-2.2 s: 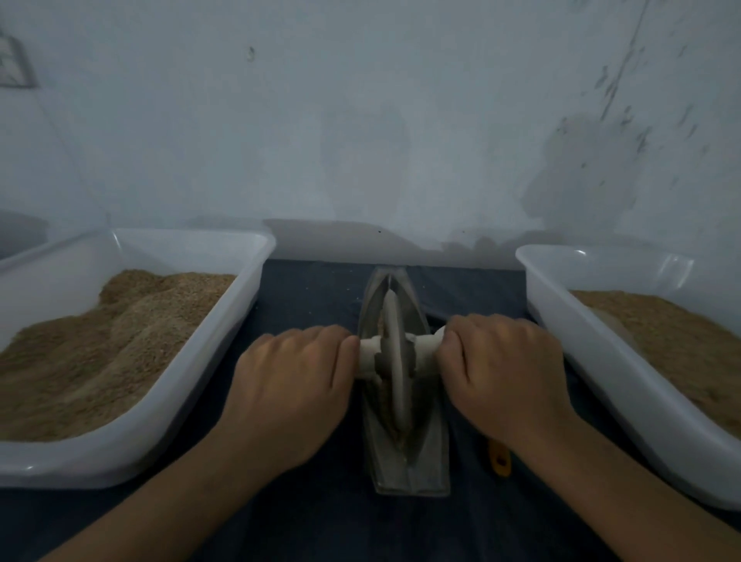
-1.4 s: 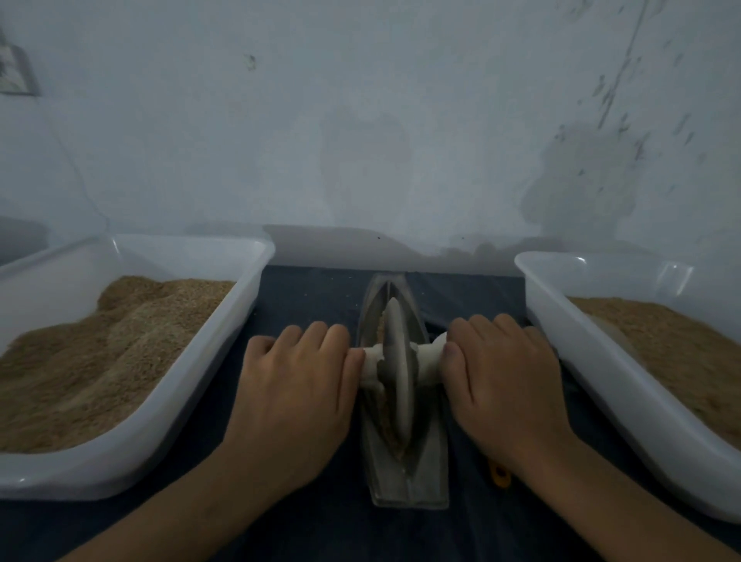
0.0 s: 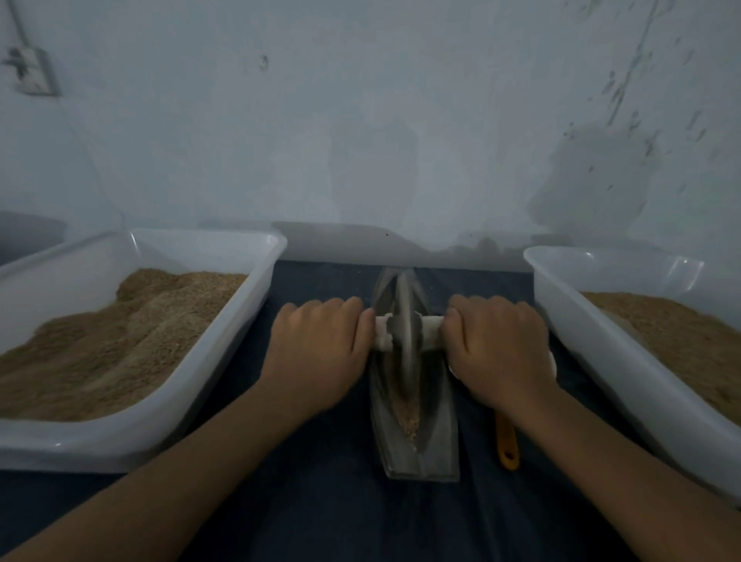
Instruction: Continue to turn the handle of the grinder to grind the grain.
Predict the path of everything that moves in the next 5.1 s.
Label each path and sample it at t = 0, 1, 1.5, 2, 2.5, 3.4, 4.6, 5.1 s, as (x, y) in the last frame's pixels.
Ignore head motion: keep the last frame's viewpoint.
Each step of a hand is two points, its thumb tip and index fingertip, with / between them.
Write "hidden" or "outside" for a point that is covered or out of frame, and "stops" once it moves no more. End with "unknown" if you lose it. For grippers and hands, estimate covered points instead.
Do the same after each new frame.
metal grinding wheel with white handles: (408, 333) (412, 352) (401, 323) (408, 304) (413, 350) (411, 340) (410, 315) (399, 313)
left hand: (359, 305)/(346, 336) (368, 337)/(350, 363) (359, 310)/(347, 323) (364, 280)/(352, 299) (361, 347)/(348, 359) (375, 334)/(356, 343) (371, 291)/(355, 312) (358, 299)/(346, 312)
right hand: (459, 305)/(467, 338) (466, 335)/(478, 359) (463, 293)/(462, 321) (454, 290)/(463, 306) (468, 337)/(480, 352) (456, 334)/(475, 349) (455, 295)/(466, 324) (443, 288)/(463, 321)

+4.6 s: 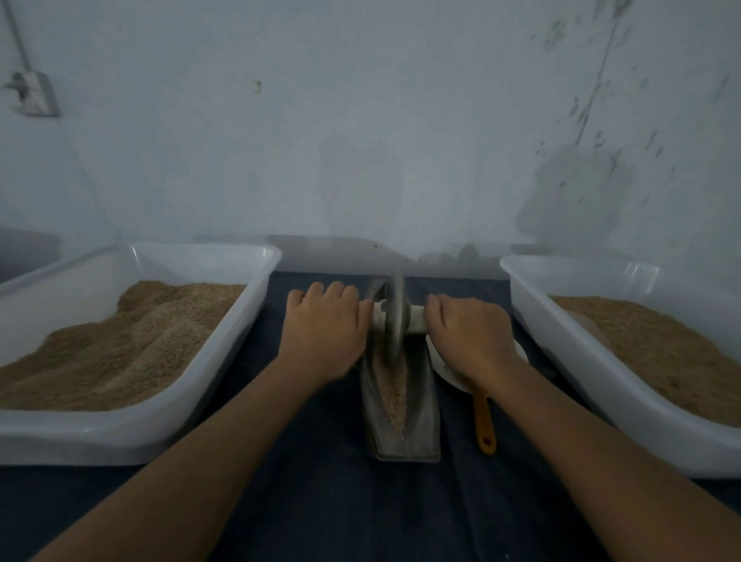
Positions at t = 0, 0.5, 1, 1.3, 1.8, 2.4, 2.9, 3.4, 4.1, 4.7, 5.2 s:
metal grinding wheel with white handles: (397, 319) (387, 318) (395, 344) (395, 324) (394, 337) (397, 308) (391, 338) (398, 328) (396, 307) (394, 314) (399, 346)
left hand: (361, 298)/(347, 317) (350, 306)/(338, 317) (352, 344)/(341, 355) (358, 311)/(342, 327) (357, 327)/(344, 344) (352, 283)/(345, 296) (352, 332)/(341, 349) (359, 312)/(347, 329) (354, 278)/(344, 302) (351, 298)/(341, 312) (352, 338)/(350, 333)
right hand: (437, 300)/(448, 326) (426, 294)/(445, 324) (440, 333)/(454, 349) (434, 306)/(448, 332) (438, 318)/(451, 342) (437, 296)/(443, 302) (433, 327)/(448, 341) (437, 305)/(445, 332) (435, 288)/(444, 314) (431, 291)/(444, 315) (445, 344)/(442, 336)

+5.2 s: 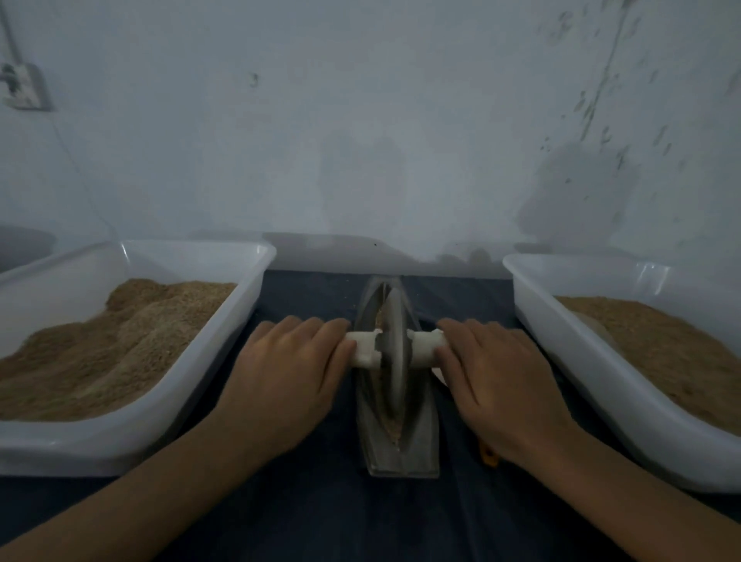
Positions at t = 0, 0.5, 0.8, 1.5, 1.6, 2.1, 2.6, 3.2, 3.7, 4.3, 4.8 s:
metal grinding wheel with white handles: (396, 349) (390, 304) (393, 342) (394, 319) (391, 338) (390, 307) (393, 351) (385, 320) (392, 320) (388, 347) (393, 300)
left hand: (345, 340)/(344, 335) (344, 290)/(337, 300) (347, 328)/(342, 331) (350, 300)/(341, 316) (347, 321)/(339, 314) (343, 294)/(336, 307) (346, 339)/(343, 326) (344, 311)/(335, 322) (348, 305)/(337, 323) (343, 340)/(336, 359) (347, 279)/(343, 294)
right hand: (445, 347)/(442, 338) (427, 277)/(442, 318) (439, 335)/(435, 319) (436, 299)/(448, 324) (437, 316)/(438, 331) (433, 284)/(444, 309) (446, 352)/(446, 323) (428, 294)/(442, 324) (435, 299)/(443, 324) (438, 329)/(434, 323) (437, 301)/(443, 297)

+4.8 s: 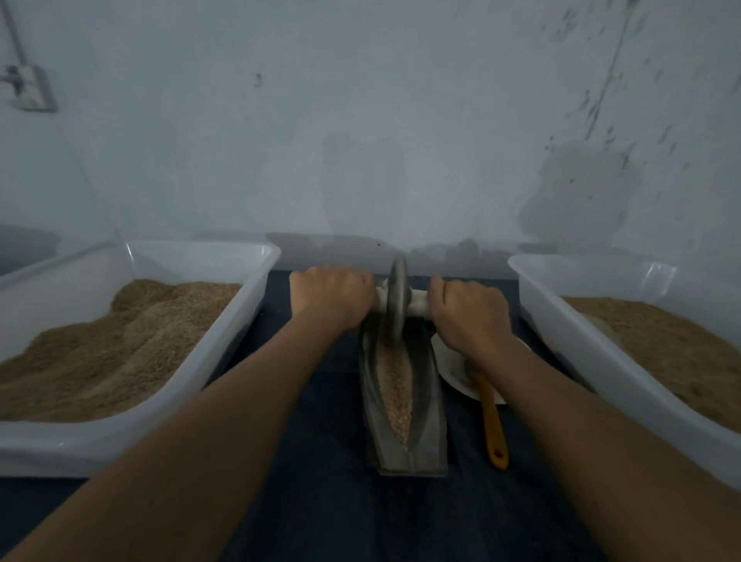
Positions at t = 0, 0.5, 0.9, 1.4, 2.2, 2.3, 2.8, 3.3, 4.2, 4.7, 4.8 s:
metal grinding wheel with white handles: (398, 300) (395, 346) (390, 307) (403, 346) (397, 349) (397, 335) (393, 329) (397, 314) (393, 311) (404, 352) (401, 350)
left hand: (352, 280)/(348, 294) (353, 332)/(346, 351) (341, 300)/(337, 305) (358, 325)/(356, 313) (352, 338)/(355, 313) (353, 320)/(357, 311) (349, 314)/(356, 295) (347, 300)/(342, 320) (342, 307)/(336, 316) (355, 344)/(353, 310) (354, 343)/(354, 311)
right hand: (443, 302)/(448, 298) (449, 335)/(442, 313) (440, 279)/(446, 312) (459, 337)/(452, 317) (453, 350)/(450, 317) (448, 331)/(446, 315) (438, 312)/(438, 320) (437, 294)/(444, 319) (442, 287)/(447, 319) (461, 345)/(449, 321) (458, 340)/(447, 319)

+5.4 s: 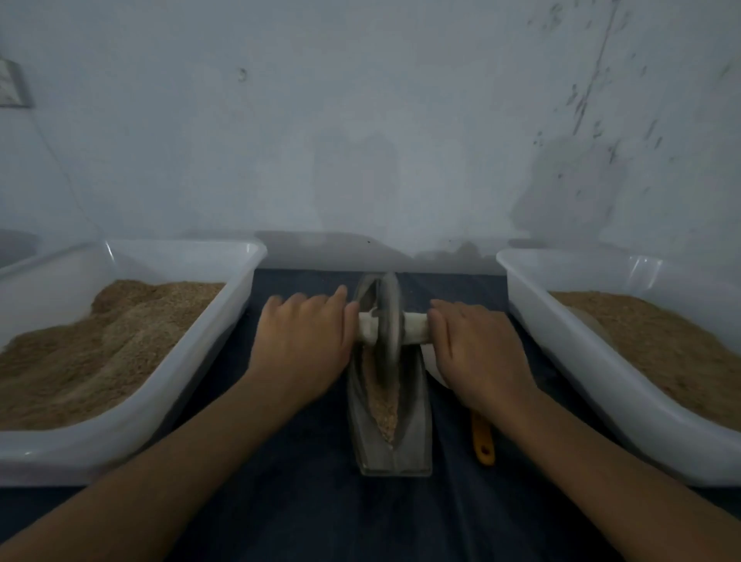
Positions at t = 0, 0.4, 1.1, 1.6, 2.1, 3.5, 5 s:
metal grinding wheel with white handles: (390, 328) (382, 323) (383, 342) (381, 300) (385, 337) (382, 313) (380, 322)
left hand: (346, 310)/(339, 309) (335, 306)/(333, 289) (335, 327)/(339, 307) (344, 274)/(334, 293) (340, 329)/(322, 348) (340, 303)/(330, 306) (340, 309)/(326, 323)
right hand: (442, 311)/(439, 322) (428, 303)/(429, 317) (442, 330)/(433, 317) (431, 291)/(435, 299) (434, 312)/(425, 331) (426, 293)/(436, 314) (422, 295)/(436, 328)

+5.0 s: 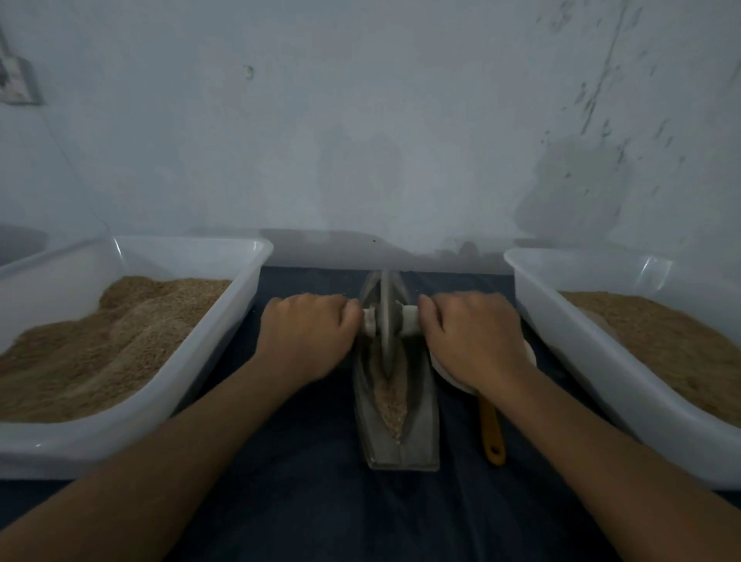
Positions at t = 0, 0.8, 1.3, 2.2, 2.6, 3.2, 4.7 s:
metal grinding wheel with white handles: (387, 321) (385, 347) (391, 299) (388, 306) (393, 327) (388, 307) (389, 345)
left hand: (347, 307)/(333, 321) (348, 342)/(346, 312) (357, 269)/(337, 295) (341, 294)/(329, 304) (355, 307)/(347, 317) (342, 294)/(331, 308) (339, 339)/(343, 321)
right hand: (430, 294)/(443, 327) (435, 332)/(428, 316) (435, 280)/(441, 297) (428, 282)/(441, 316) (435, 305)/(439, 335) (426, 285)/(439, 322) (440, 339)/(439, 321)

